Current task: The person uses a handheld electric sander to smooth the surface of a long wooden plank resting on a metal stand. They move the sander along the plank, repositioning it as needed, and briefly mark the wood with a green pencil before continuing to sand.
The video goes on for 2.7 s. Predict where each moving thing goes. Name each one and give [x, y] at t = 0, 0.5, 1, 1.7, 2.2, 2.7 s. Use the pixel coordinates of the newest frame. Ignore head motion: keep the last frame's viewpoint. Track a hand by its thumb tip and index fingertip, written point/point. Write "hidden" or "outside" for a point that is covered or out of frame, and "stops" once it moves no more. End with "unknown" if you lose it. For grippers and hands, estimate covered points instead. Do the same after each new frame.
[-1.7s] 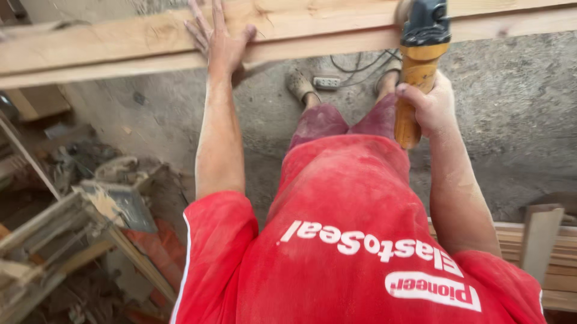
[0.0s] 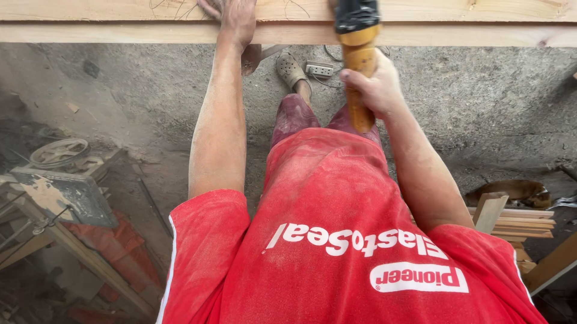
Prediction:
yellow electric sander: [359, 50] [415, 43] [492, 52] [507, 65] [440, 54] [501, 66]
black power cord: [330, 54] [349, 81] [402, 84] [414, 89] [393, 51] [418, 87]
right hand: [346, 74]/[353, 59] [398, 49]/[404, 44] [485, 45]/[488, 41] [509, 49]/[508, 43] [426, 66]/[430, 54] [490, 66]/[490, 61]

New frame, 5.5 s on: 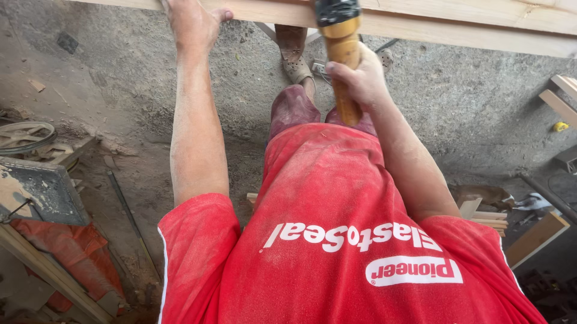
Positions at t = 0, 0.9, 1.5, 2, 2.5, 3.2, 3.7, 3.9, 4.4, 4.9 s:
yellow electric sander: [342, 47] [407, 64] [357, 42] [471, 62] [411, 56] [512, 76] [449, 63] [438, 48] [463, 68] [436, 119]
black power cord: hidden [364, 95] [409, 62] [399, 91] [458, 50] [387, 94] [342, 109] [344, 108] [367, 128] [266, 123]
left hand: [232, 10]/outside [238, 15]/outside [238, 16]/outside [233, 18]/outside [233, 13]/outside [258, 37]/[233, 3] [413, 167]/[434, 151] [410, 146]/[425, 138] [369, 147]/[363, 132] [224, 125]/[220, 120]
right hand: [330, 68]/[338, 55] [394, 79]/[398, 67] [345, 65]/[351, 49] [465, 60]/[463, 57] [398, 68]/[402, 55] [509, 76]/[506, 72] [437, 80]/[426, 67] [423, 78]/[415, 60] [471, 83]/[448, 73] [439, 126]/[422, 103]

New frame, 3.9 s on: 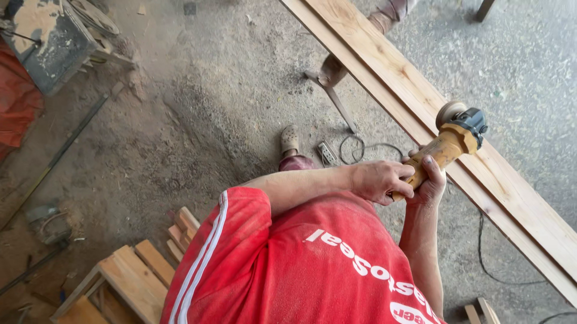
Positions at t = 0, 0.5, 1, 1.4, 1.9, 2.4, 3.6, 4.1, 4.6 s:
yellow electric sander: [445, 148] [459, 164] [426, 188] [409, 206] [397, 178] [402, 161] [384, 127] [412, 173] [417, 172]
black power cord: [359, 153] [367, 177] [282, 139] [275, 122] [254, 90] [342, 135] [354, 110] [364, 146] [367, 154]
left hand: [394, 204]/[411, 201] [363, 190]/[359, 182] [251, 115]/[251, 111] [234, 100]/[231, 96] [219, 82]/[216, 78] [310, 125]/[321, 103] [371, 40]/[371, 3] [351, 33]/outside [349, 31]/outside
right hand: [427, 161]/[425, 151] [461, 174]/[447, 164] [428, 192]/[421, 174] [416, 215]/[404, 200] [403, 181]/[395, 161] [393, 159]/[387, 149] [363, 134]/[378, 126] [400, 172]/[410, 168] [410, 168]/[413, 166]

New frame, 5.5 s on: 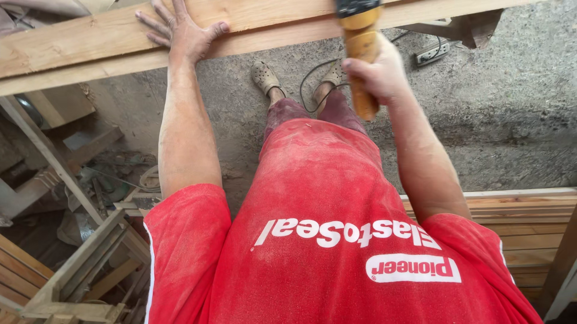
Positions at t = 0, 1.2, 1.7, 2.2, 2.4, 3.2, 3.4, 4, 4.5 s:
yellow electric sander: [362, 45] [445, 44] [423, 48] [484, 53] [504, 56] [457, 57] [474, 59] [331, 55] [385, 49]
black power cord: [305, 90] [342, 91] [347, 93] [357, 94] [367, 92] [365, 77] [365, 88] [372, 55] [318, 98]
left hand: [230, 28]/outside [226, 31]/outside [230, 34]/outside [230, 33]/outside [231, 33]/outside [227, 27]/outside [228, 29]/outside [231, 24]/outside [231, 29]/[199, 11]
right hand: [349, 64]/[357, 44] [435, 41]/[441, 27] [408, 56]/[416, 41] [482, 46]/[483, 31] [515, 36]/[513, 26] [446, 55]/[452, 40] [478, 45]/[479, 34] [322, 79]/[331, 61] [370, 61]/[377, 46]

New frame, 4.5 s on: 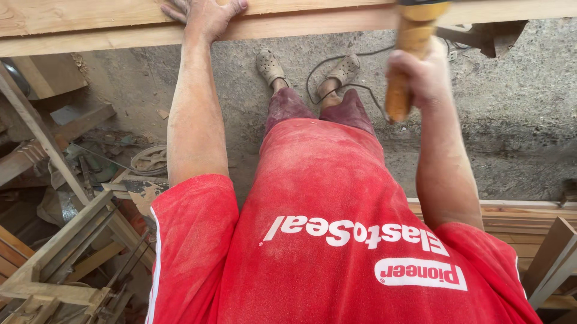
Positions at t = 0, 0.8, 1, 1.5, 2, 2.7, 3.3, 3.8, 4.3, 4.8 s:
yellow electric sander: [411, 45] [455, 43] [471, 47] [374, 30] [456, 34] [488, 45] [510, 51] [480, 50] [488, 60] [431, 47]
black power cord: [334, 90] [352, 86] [358, 86] [439, 44] [368, 87] [403, 77] [411, 83] [412, 69] [408, 78] [341, 69]
left hand: [247, 6]/outside [250, 5]/outside [250, 4]/outside outside [316, 12]/outside [301, 9]/outside [297, 6]/outside [294, 4]/outside [293, 2]/outside [304, 8]/outside
right hand: [395, 57]/[402, 41] [445, 39]/[451, 26] [469, 33]/[472, 22] [362, 63]/[370, 43] [442, 40]/[447, 27] [483, 36]/[487, 20] [507, 41]/[516, 24] [465, 58]/[474, 35] [480, 58]/[486, 43] [415, 66]/[419, 52]

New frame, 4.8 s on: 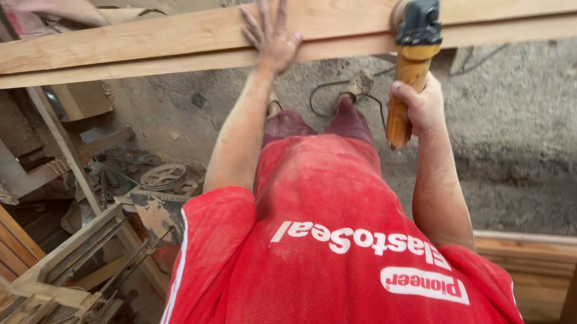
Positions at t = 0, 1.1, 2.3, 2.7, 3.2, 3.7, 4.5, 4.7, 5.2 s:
yellow electric sander: [412, 67] [318, 65] [356, 71] [418, 80] [349, 74] [441, 84] [487, 96] [437, 83] [349, 65]
black power cord: [329, 86] [300, 106] [317, 109] [344, 103] [328, 113] [351, 101] [391, 101] [369, 101] [319, 103]
left hand: [302, 33]/outside [214, 21]/[189, 2] [222, 18]/outside [224, 17]/outside [223, 13]/outside [216, 15]/outside [216, 18]/outside [216, 18]/outside [219, 20]/outside
right hand: [397, 84]/[403, 72] [305, 85]/[315, 71] [342, 83]/[353, 72] [411, 72]/[419, 67] [338, 87]/[348, 72] [431, 81]/[439, 72] [499, 76]/[502, 65] [432, 77]/[436, 68] [336, 74]/[346, 60]

